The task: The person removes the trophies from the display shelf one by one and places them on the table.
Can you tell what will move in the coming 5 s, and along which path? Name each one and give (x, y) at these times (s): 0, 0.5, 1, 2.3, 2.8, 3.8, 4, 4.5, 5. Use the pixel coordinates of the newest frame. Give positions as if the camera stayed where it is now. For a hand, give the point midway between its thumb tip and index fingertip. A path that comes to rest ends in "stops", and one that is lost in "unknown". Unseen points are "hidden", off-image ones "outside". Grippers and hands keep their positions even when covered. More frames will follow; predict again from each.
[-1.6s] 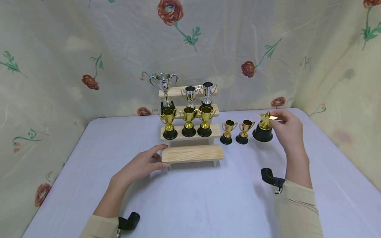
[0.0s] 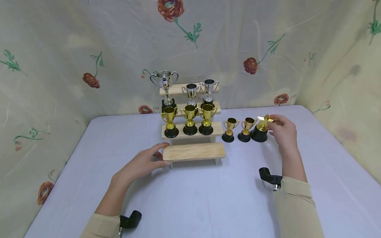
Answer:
small gold cup trophy: (207, 119) (207, 119) (207, 119) (207, 119) (207, 119) (207, 119) (206, 121) (210, 122) (221, 121)
right hand: (271, 117) (274, 118) (280, 110) (235, 110) (228, 113) (219, 113) (219, 114) (223, 115) (233, 112)

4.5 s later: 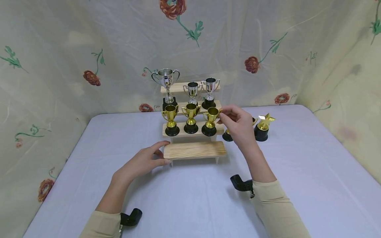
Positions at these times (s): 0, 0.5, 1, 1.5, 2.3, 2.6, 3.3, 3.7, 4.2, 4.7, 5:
small gold cup trophy: (211, 121) (222, 120) (234, 119) (236, 123) (232, 131) (232, 135) (231, 137) (232, 137) (233, 138) (235, 139) (236, 140)
right hand: (224, 114) (235, 111) (247, 111) (248, 113) (243, 123) (241, 126) (242, 128) (243, 129) (244, 130) (245, 130) (247, 125)

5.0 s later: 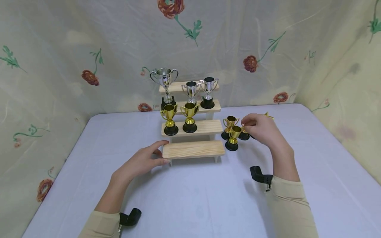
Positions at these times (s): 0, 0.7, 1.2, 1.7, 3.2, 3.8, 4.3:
small gold cup trophy: (189, 118) (189, 118) (189, 118) (189, 118) (190, 117) (190, 119) (208, 117)
right hand: (246, 125) (235, 115) (224, 115) (215, 114) (203, 110) (203, 113) (221, 109)

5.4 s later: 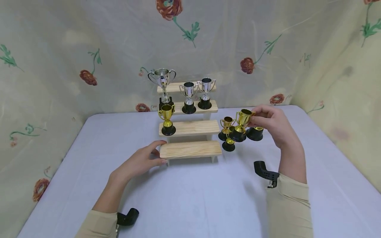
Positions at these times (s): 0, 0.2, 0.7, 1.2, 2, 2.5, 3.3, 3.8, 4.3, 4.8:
small gold cup trophy: (241, 125) (243, 125) (248, 126) (249, 128) (246, 135) (245, 138) stops
right hand: (251, 117) (253, 117) (258, 117) (259, 119) (256, 126) (254, 129) (256, 130) (259, 122) (246, 117) (236, 117)

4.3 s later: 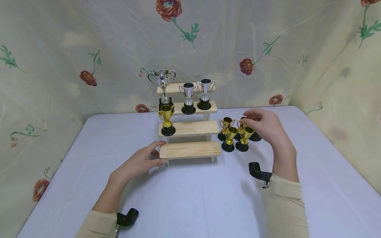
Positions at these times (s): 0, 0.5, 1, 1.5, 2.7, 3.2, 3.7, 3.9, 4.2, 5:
right hand: (246, 117) (235, 117) (225, 119) (221, 119) (195, 115) (194, 115) (189, 116) (185, 116) (183, 114) (179, 111)

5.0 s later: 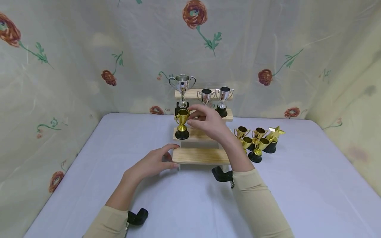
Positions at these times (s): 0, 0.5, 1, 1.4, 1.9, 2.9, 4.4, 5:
small gold cup trophy: (182, 124) (184, 127) (194, 129) (201, 132) (211, 134) (236, 137) (261, 149) (272, 152)
right hand: (195, 116) (197, 120) (206, 118) (214, 121) (224, 124) (250, 129) (277, 141) (287, 143)

